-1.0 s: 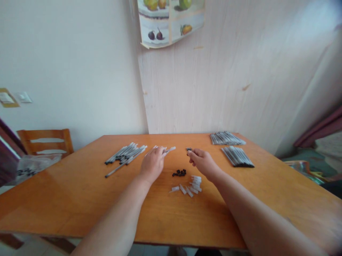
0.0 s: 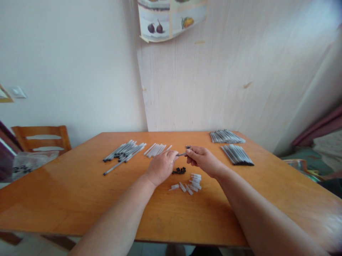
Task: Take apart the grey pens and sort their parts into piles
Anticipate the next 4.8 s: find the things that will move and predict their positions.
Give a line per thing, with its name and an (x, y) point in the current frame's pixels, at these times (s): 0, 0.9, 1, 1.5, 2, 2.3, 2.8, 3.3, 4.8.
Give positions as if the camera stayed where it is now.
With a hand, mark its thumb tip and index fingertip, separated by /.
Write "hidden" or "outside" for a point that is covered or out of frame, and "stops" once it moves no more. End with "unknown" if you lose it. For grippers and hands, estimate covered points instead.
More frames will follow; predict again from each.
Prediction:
grey pen barrel: (176, 155) (162, 151) (161, 151) (159, 153) (153, 146) (154, 146) (170, 148) (171, 145) (167, 147)
clear pen cap: (186, 154) (192, 161) (192, 166) (194, 172) (197, 176) (198, 179) stops
black pen tip: hidden hidden hidden (154, 168) (157, 160) (157, 159) (181, 159) (183, 155) (180, 157)
left hand: (177, 158)/(178, 157) (164, 152)/(166, 155) (163, 151)/(164, 154) (163, 153)/(165, 152) (156, 144)/(157, 142) (155, 142)/(156, 141) (172, 144)/(172, 144) (174, 146)/(174, 145) (173, 146)/(171, 149)
right hand: (186, 150)/(188, 159) (194, 162)/(193, 161) (196, 167)/(194, 166) (198, 169)/(201, 173) (199, 173)/(200, 176) (198, 175)/(200, 179) (183, 159)/(185, 165) (184, 155)/(186, 159) (181, 158)/(182, 163)

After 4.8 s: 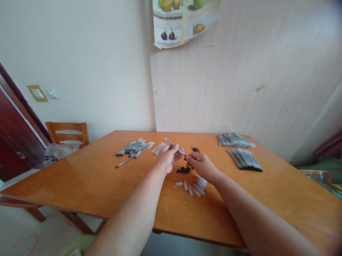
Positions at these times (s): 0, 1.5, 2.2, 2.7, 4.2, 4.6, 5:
grey pen barrel: (174, 146) (169, 148) (167, 150) (166, 151) (155, 144) (156, 145) (157, 146)
black pen tip: (185, 156) (185, 158) hidden hidden (179, 180) stops
left hand: (179, 145)/(177, 148) (175, 144)/(175, 148) (172, 144)/(172, 148) (172, 145)/(172, 148) (158, 144)/(162, 147) (158, 144)/(162, 147) (160, 146)/(162, 149)
right hand: (186, 157)/(187, 162) (186, 160)/(188, 161) (182, 167)/(181, 168) (182, 167)/(182, 169) (208, 156)/(209, 159) stops

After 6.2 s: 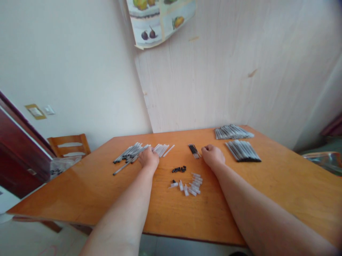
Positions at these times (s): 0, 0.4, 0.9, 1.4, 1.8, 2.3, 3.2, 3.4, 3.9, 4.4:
grey pen barrel: (123, 167) (123, 167) (123, 167) (123, 167) (123, 167) (123, 167) (123, 167) (123, 167) (109, 172) (128, 166)
black pen tip: (174, 181) (174, 181) (174, 181) (174, 181) (174, 180) (169, 167) (173, 167) stops
left hand: (155, 152)/(154, 151) (156, 151)/(156, 150) (157, 150)/(156, 149) (171, 176)/(176, 174) (173, 181)/(176, 181) (168, 169)/(168, 168) (157, 159)/(158, 158) unknown

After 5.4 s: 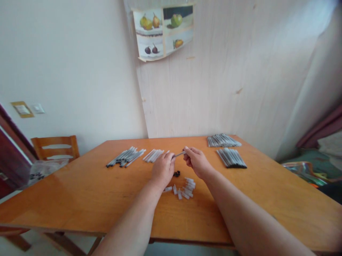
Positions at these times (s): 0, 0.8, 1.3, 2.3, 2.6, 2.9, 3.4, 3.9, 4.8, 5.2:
grey pen barrel: (175, 156) (175, 158) (171, 162) (156, 157) stops
clear pen cap: (184, 151) (186, 152) (185, 155) (181, 184) (179, 186) stops
black pen tip: hidden hidden hidden hidden hidden (156, 170) (164, 169) (167, 166) stops
left hand: (175, 159)/(176, 158) (178, 159)/(178, 163) (174, 161)/(176, 167) (162, 154)/(165, 157) (162, 153)/(164, 156) (163, 156)/(165, 154) (166, 155)/(166, 153) (166, 154)/(165, 155) stops
right hand: (185, 147)/(185, 153) (186, 148)/(186, 154) (189, 147)/(190, 152) (183, 181)/(183, 183) (182, 183)/(185, 186) (178, 178)/(181, 180) (170, 168)/(171, 174) (172, 165)/(175, 171) stops

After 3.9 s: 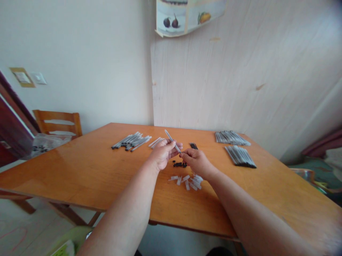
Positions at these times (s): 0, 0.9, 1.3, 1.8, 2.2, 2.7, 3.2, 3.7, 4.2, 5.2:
grey pen barrel: (173, 141) (171, 142) (171, 142) (171, 143) (171, 144) (172, 142) (168, 145) (165, 144) (165, 144) (170, 145)
black pen tip: (181, 154) (180, 155) (180, 154) (181, 153) (181, 154) (182, 153) (183, 153) (185, 158) (184, 163) hidden
right hand: (181, 154)/(183, 161) (181, 154)/(182, 160) (181, 154)/(182, 159) (180, 156)/(183, 158) (182, 155)/(182, 157) (185, 155)/(186, 155) (184, 156)/(185, 157) (187, 159)/(186, 161) (184, 160)/(186, 164) (183, 155)/(183, 156)

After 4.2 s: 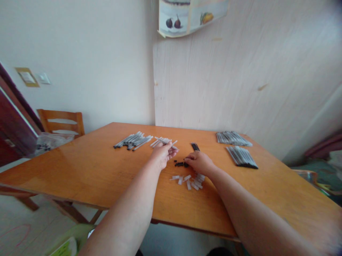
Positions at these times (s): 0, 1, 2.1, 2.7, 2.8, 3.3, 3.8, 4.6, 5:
grey pen barrel: (166, 144) (171, 145) (157, 142) (158, 142) (158, 142) (157, 143) (154, 136) (153, 140) (156, 140)
thin black ink refill: hidden (181, 152) (201, 144) (200, 149) stops
left hand: (173, 143)/(172, 143) (178, 144)/(177, 146) (162, 140)/(161, 142) (163, 141)/(161, 142) (163, 141)/(161, 143) (162, 143)/(160, 143) (156, 144)/(156, 142) (151, 147)/(150, 145) (152, 148)/(153, 146)
right hand: (186, 160)/(187, 164) (184, 155)/(184, 156) (208, 150)/(208, 154) (205, 155)/(205, 157) (206, 155)/(206, 158) (206, 154)/(205, 157) (207, 152)/(205, 154) (206, 152)/(203, 153) (205, 151)/(203, 153)

